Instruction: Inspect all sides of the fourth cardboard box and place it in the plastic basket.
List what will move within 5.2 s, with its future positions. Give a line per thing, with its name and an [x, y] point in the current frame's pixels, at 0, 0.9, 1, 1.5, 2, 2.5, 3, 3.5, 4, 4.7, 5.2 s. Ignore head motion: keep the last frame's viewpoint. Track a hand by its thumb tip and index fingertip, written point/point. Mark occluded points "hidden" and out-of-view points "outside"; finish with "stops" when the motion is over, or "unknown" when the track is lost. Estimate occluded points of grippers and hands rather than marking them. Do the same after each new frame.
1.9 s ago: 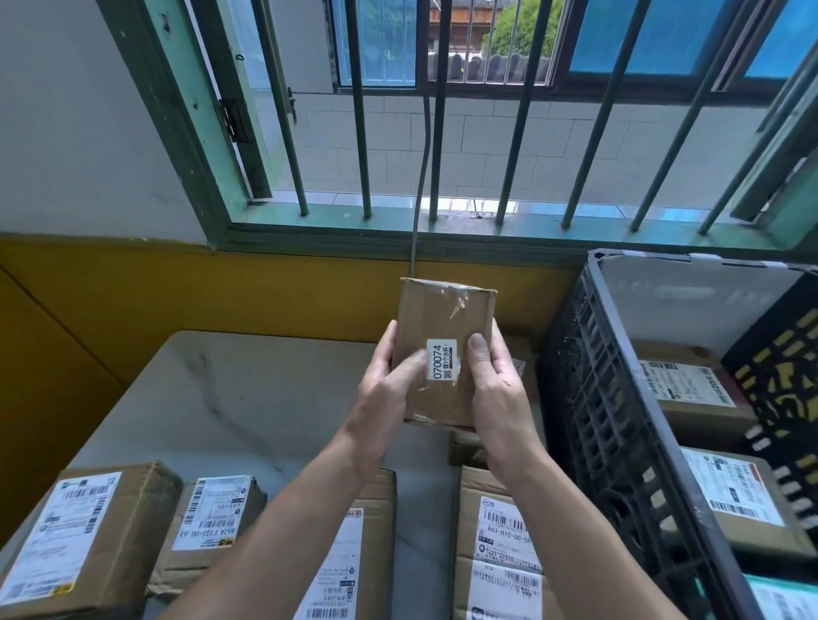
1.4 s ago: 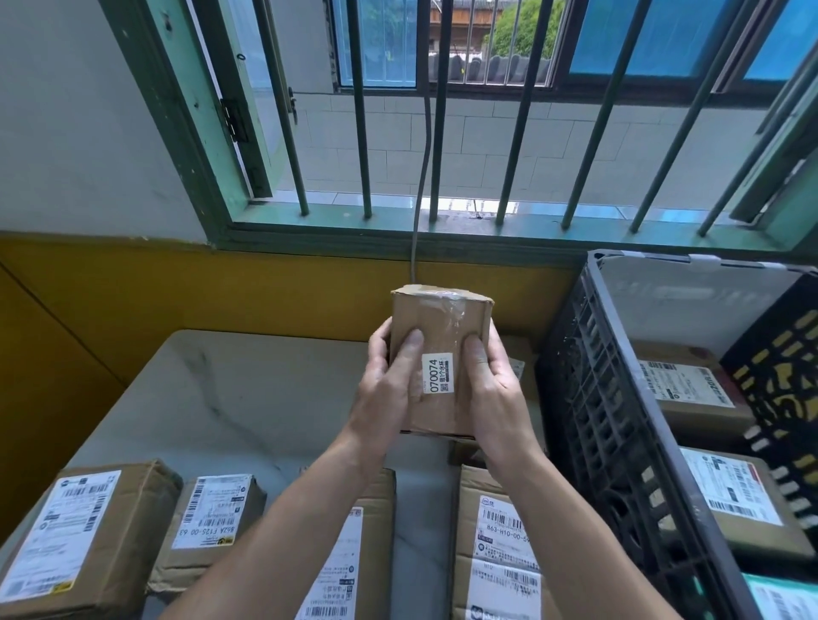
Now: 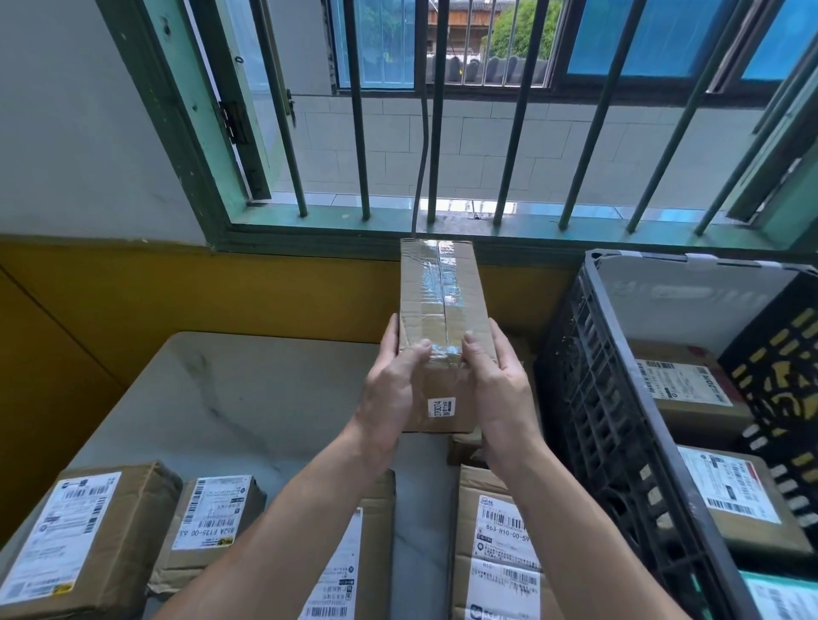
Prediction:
cardboard box with blue-and-white label: [442, 336] [444, 336] [441, 341] [440, 347] [442, 362] [439, 374] [436, 386] [435, 381] [447, 362] [450, 336] [451, 340]
left hand: [433, 344]/[419, 312] [435, 340]/[410, 318] [424, 346]/[411, 323] [445, 331]/[408, 309] [441, 334]/[412, 327] [438, 330]/[415, 322] [440, 319]/[415, 307] [416, 302]/[413, 312] [429, 318]/[411, 296] [437, 324]/[401, 290] [438, 333]/[404, 297]
right hand: [461, 336]/[477, 313] [446, 340]/[468, 321] [442, 340]/[465, 321] [444, 338]/[476, 318] [447, 339]/[470, 326] [446, 344]/[466, 324] [450, 346]/[453, 323] [455, 337]/[460, 317] [485, 340]/[460, 335] [473, 339]/[473, 309] [470, 327]/[471, 311]

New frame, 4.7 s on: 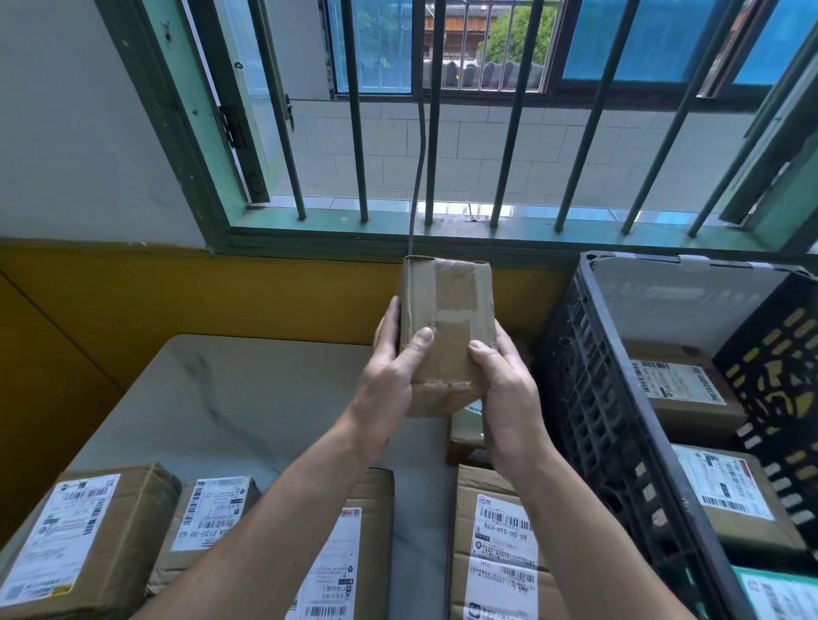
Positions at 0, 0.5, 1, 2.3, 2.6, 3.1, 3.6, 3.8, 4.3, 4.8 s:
cardboard box with blue-and-white label: [447, 336] [448, 340] [448, 359] [444, 341] [442, 337] [416, 328] [408, 355] [415, 371] [418, 375] [430, 346]
left hand: [435, 324]/[399, 291] [436, 333]/[402, 298] [434, 327]/[410, 308] [436, 336]/[378, 319] [416, 347]/[389, 359] [350, 328]/[356, 341] [318, 339]/[333, 346] [321, 340]/[338, 352] [291, 316]/[313, 356] [331, 324]/[338, 305]
right hand: [470, 338]/[470, 309] [467, 326]/[468, 311] [448, 329]/[472, 304] [497, 341]/[495, 336] [500, 340]/[509, 325] [465, 366]/[484, 338] [498, 344]/[498, 331] [522, 318]/[529, 313] [519, 332]/[508, 332] [527, 326]/[523, 323]

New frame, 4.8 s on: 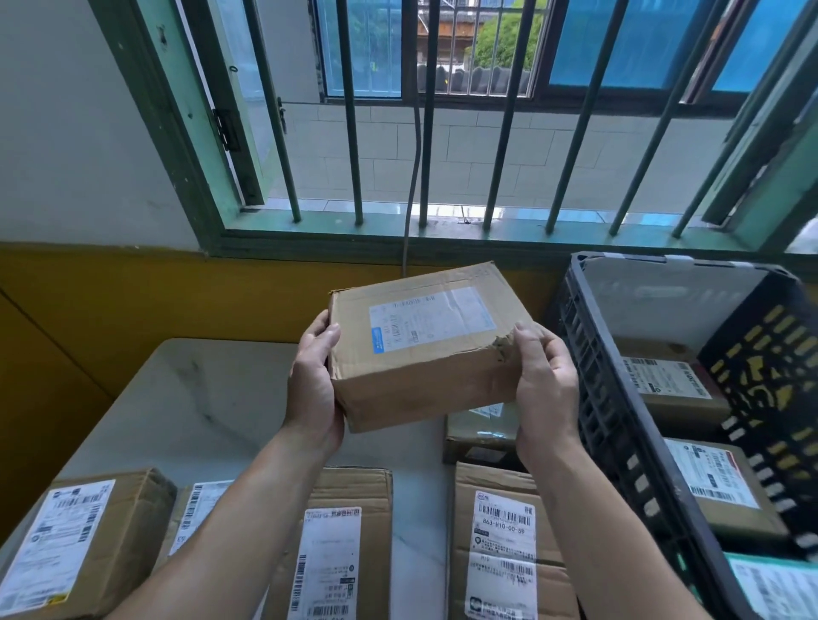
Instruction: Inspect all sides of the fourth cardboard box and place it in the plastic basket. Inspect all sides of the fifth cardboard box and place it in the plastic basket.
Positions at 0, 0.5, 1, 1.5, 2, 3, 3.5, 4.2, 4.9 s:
cardboard box with blue-and-white label: [428, 345] [450, 331] [673, 311] outside outside [777, 486] [771, 482] [764, 481] [764, 481]
left hand: [330, 325]/[336, 305] [360, 302]/[367, 279] [510, 275]/[504, 247] [690, 283]/[682, 271] [691, 329]/[651, 319] [698, 410]/[632, 387] [697, 414]/[641, 383] [727, 356]/[754, 355] [472, 448]/[492, 441]
right hand: [522, 324]/[518, 321] [567, 314]/[564, 313] [793, 285]/[761, 286] outside outside [808, 447]/[794, 432] [796, 429]/[795, 392] [771, 370]/[755, 322] [532, 449]/[542, 413]

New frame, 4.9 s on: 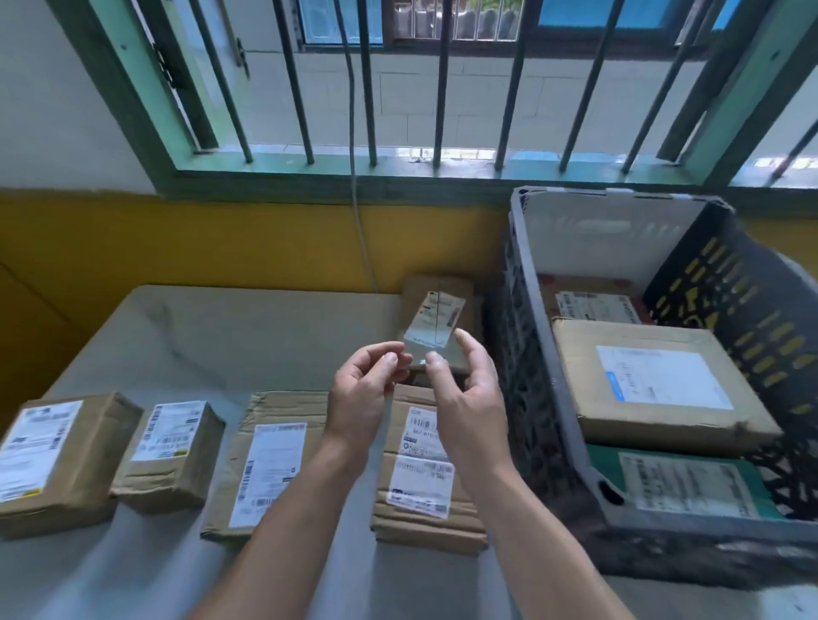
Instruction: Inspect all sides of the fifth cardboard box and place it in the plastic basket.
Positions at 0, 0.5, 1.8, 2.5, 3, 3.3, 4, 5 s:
creased cardboard box with white barcode label: [431, 470] [431, 470] [398, 336] [396, 318] [400, 312] [388, 308] [397, 311] [389, 305]
left hand: [389, 358]/[405, 351] [389, 429]/[379, 409] [377, 350]/[347, 320] [361, 315]/[367, 303] [360, 300]/[360, 287] [343, 279]/[340, 282] [338, 263]/[356, 265] [334, 265]/[366, 272]
right hand: [432, 351]/[450, 324] [438, 425]/[472, 403] [401, 342]/[452, 305] [414, 317]/[433, 292] [420, 299]/[429, 281] [410, 302]/[420, 281] [432, 271]/[428, 266] [428, 255]/[407, 266]

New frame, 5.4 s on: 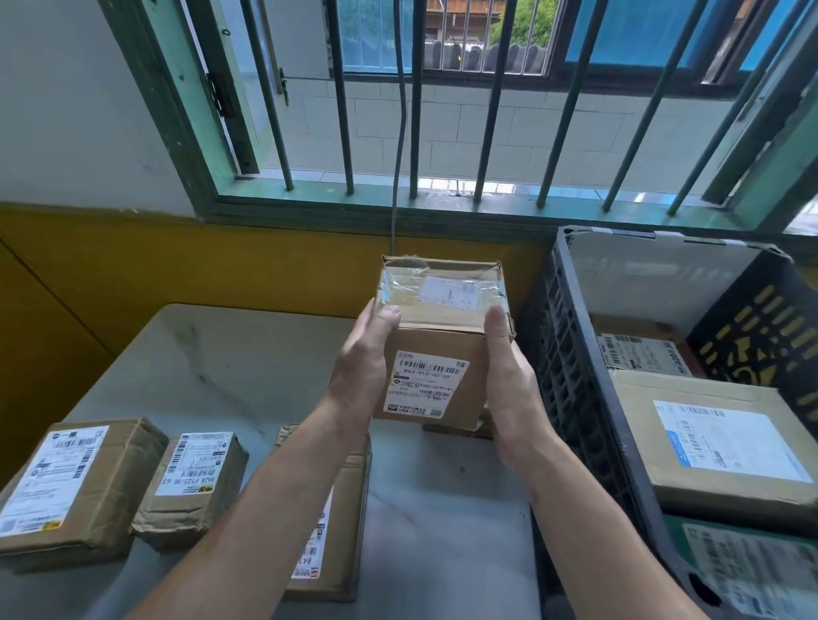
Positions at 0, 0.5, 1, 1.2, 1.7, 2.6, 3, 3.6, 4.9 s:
left hand: [389, 312]/[413, 304] [400, 320]/[407, 303] [401, 304]/[404, 294] [398, 302]/[408, 293] [403, 304]/[410, 304] [383, 307]/[409, 304] [397, 328]/[405, 305] [393, 319]/[387, 301] [395, 297]/[389, 294]
right hand: [493, 306]/[461, 312] [479, 319]/[473, 315] [474, 320]/[474, 310] [465, 327]/[465, 307] [485, 312]/[471, 303] [500, 311]/[472, 307] [483, 331]/[477, 312] [462, 342]/[474, 315] [472, 311]/[469, 306]

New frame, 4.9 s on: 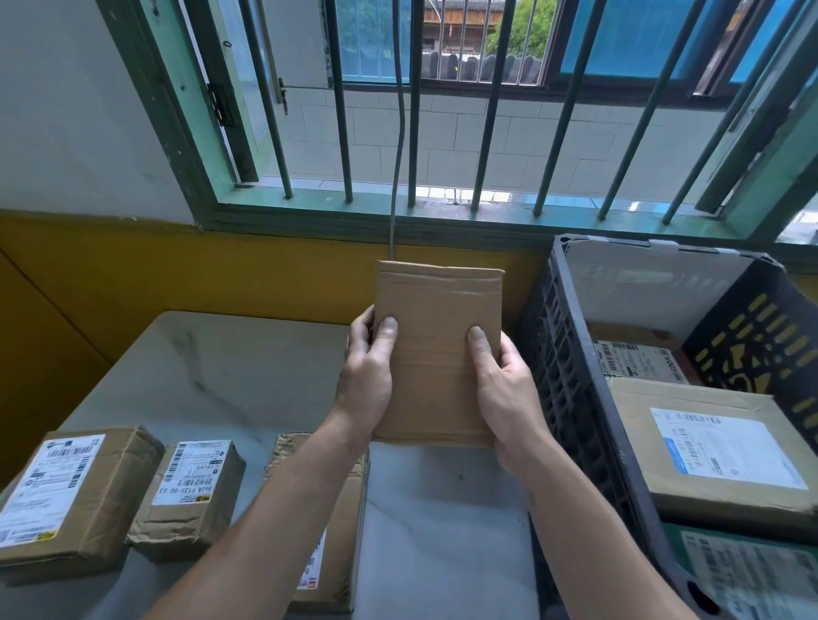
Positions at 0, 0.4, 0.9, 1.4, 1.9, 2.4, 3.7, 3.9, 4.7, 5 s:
left hand: [394, 305]/[388, 302] [391, 296]/[384, 301] [378, 287]/[387, 315] [384, 318]/[385, 294] [414, 332]/[386, 288] [386, 318]/[374, 312] [388, 292]/[395, 318] [383, 287]/[400, 299] [407, 340]/[419, 311] [420, 331]/[400, 303]
right hand: [471, 319]/[467, 314] [474, 316]/[476, 324] [467, 324]/[476, 316] [468, 319]/[475, 312] [474, 328]/[476, 319] [459, 319]/[486, 323] [455, 335]/[479, 302] [452, 337]/[475, 302] [468, 338]/[482, 313] [457, 361]/[465, 327]

